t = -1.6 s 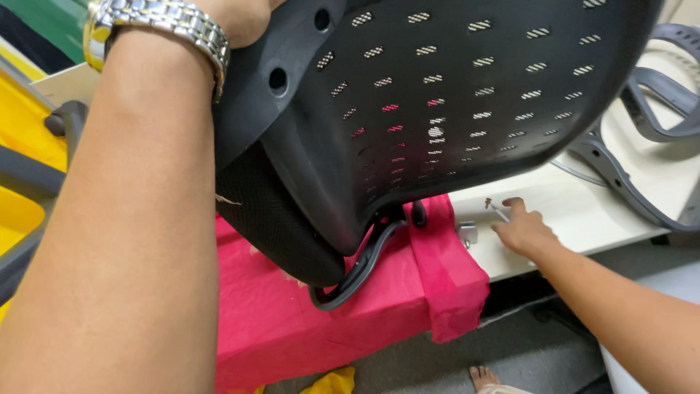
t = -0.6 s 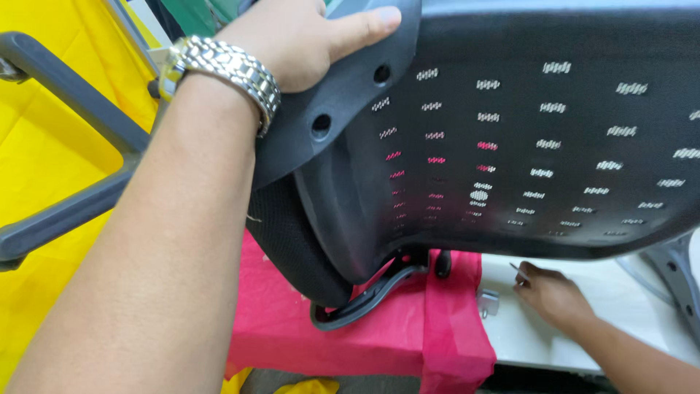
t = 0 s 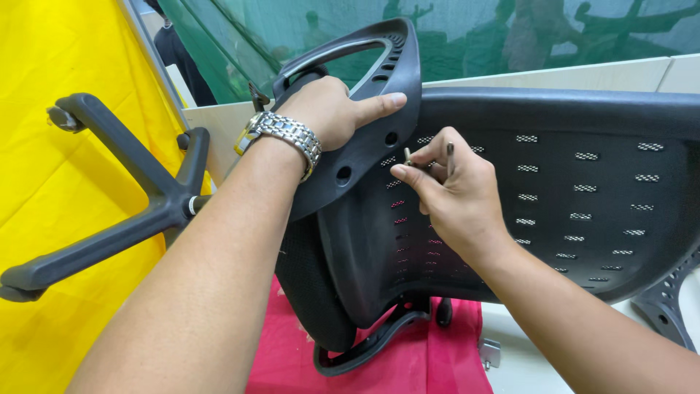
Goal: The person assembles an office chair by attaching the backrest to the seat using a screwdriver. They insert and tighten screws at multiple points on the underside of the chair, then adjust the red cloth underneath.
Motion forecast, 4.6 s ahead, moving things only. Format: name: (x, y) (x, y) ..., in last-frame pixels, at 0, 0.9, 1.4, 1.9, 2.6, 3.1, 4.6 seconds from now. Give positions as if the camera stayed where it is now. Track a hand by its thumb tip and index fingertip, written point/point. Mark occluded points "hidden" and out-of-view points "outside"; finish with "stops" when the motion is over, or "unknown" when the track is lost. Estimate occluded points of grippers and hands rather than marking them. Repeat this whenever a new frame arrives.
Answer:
black-handled screwdriver: (451, 192) (431, 164) (434, 172) (438, 148) (395, 215) (399, 231) (445, 240)
small metal screw: (407, 155) (396, 147) (390, 142) hidden hidden hidden (397, 143)
left hand: (401, 104)/(339, 127) (405, 110)/(344, 131) (403, 110)/(344, 129) (403, 112)/(347, 124) (401, 111)/(350, 136) (404, 110)/(354, 128) (397, 103)/(354, 119)
right hand: (396, 167)/(416, 165) (389, 148)/(394, 139) (392, 143)/(400, 147) (388, 142)/(417, 136) (388, 142)/(403, 146) (389, 140)/(391, 171) (463, 143)/(424, 174)

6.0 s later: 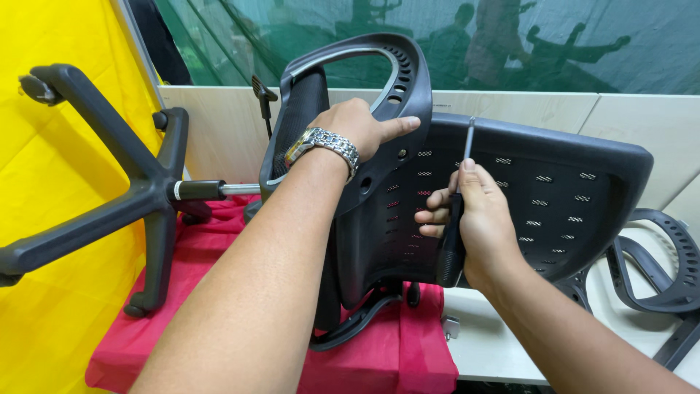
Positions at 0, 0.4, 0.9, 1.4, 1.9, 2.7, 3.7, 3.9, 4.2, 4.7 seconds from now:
black-handled screwdriver: (457, 208) (429, 216) (440, 233) (432, 227) (430, 227) (451, 224) (448, 218) (440, 220) (432, 225) (428, 231)
right hand: (465, 164)/(450, 190) (411, 215)/(413, 181) (427, 233)/(417, 186) (416, 222)/(414, 182) (424, 207)/(418, 168) (423, 201)/(404, 154) (413, 178)/(403, 170) (416, 176)/(400, 178) (407, 181)/(396, 163) (405, 199)/(410, 150)

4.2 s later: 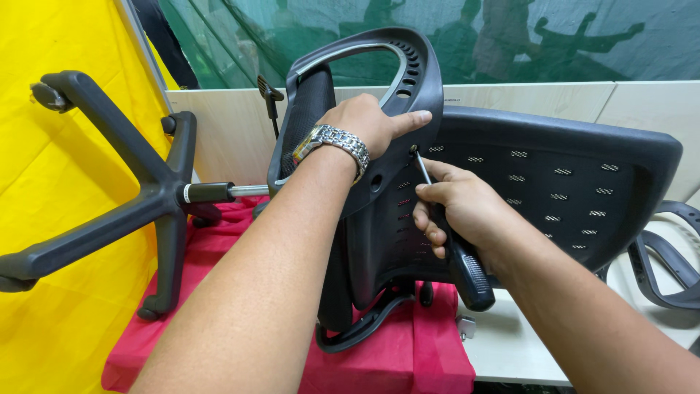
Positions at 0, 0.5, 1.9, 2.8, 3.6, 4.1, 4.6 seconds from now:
black-handled screwdriver: (447, 228) (444, 234) (459, 223) (465, 214) (470, 213) (454, 224) (446, 232)
right hand: (420, 183)/(407, 165) (419, 202)/(421, 151) (431, 174)/(414, 151) (434, 166)/(425, 174) (429, 160)/(419, 169) (418, 157)/(416, 167) (421, 158)/(411, 161)

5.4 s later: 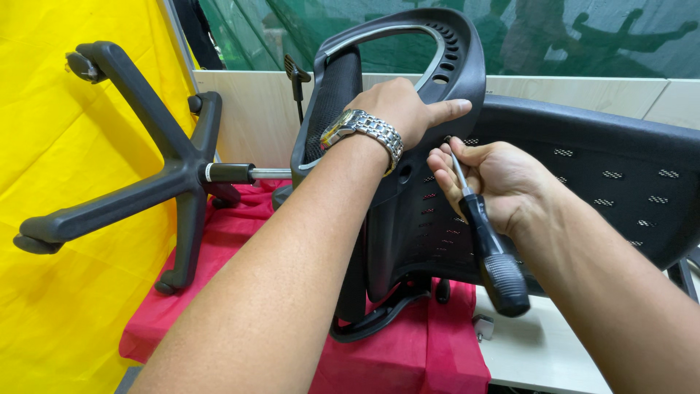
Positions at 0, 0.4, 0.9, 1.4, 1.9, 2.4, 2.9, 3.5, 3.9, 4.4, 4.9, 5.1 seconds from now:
black-handled screwdriver: (481, 224) (490, 224) (488, 216) (493, 215) (503, 207) (497, 224) (483, 215) (482, 213) (474, 220) stops
small metal screw: (448, 139) (446, 138) (447, 137) (452, 135) (451, 139) (446, 140) (439, 141) (426, 139) (423, 142) (423, 142) stops
left hand: (472, 109)/(412, 120) (469, 109)/(409, 119) (463, 110)/(406, 78) (480, 190)/(468, 228) (491, 171)/(494, 206) (467, 144)/(443, 159) (455, 106)/(391, 118) (447, 109)/(395, 119) (439, 117)/(394, 119) (437, 115)/(393, 117) (439, 117)/(405, 120) (438, 111)/(410, 119)
right hand: (457, 139)/(449, 143) (454, 138)/(442, 148) (456, 133)/(447, 144) (456, 131)/(451, 141) (472, 129)/(450, 158) (480, 185)/(462, 194) (483, 184)/(463, 207) (466, 190)/(469, 208) (477, 189)/(461, 222) (443, 199)/(466, 231) (454, 198)/(468, 222) (455, 194)/(457, 213)

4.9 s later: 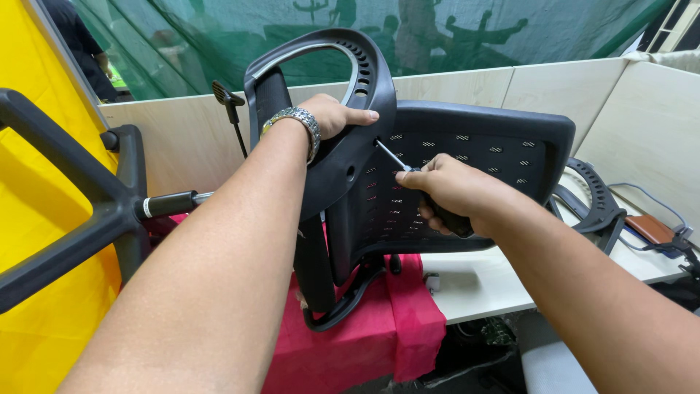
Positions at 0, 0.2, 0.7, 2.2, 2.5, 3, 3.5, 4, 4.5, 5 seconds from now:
right hand: (403, 175)/(416, 191) (404, 172)/(408, 186) (411, 152)/(395, 181) (399, 167)/(410, 189) (397, 161)/(414, 192) (399, 158)/(410, 177) (402, 167)/(402, 202) (393, 180)/(411, 200) (412, 160)/(403, 193) (402, 175)/(422, 210)

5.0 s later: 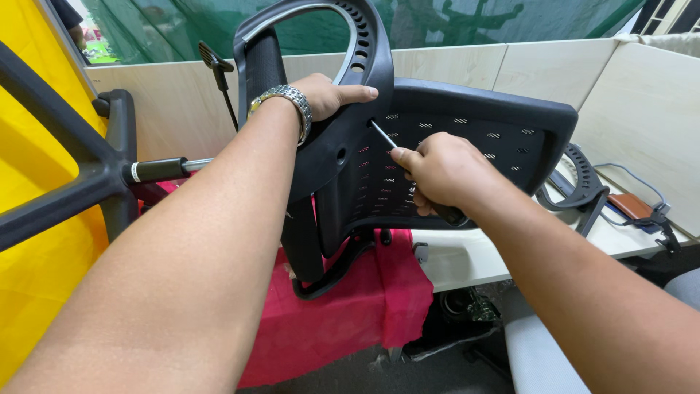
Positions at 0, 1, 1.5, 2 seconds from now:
black-handled screwdriver: (418, 172) (416, 181) (400, 177) (409, 169)
left hand: (376, 97)/(339, 109) (379, 101)/(348, 97) (376, 89)/(359, 96) (376, 88)/(352, 93)
right hand: (393, 149)/(413, 186) (394, 164)/(402, 183) (405, 145)/(375, 162) (384, 157)/(391, 161)

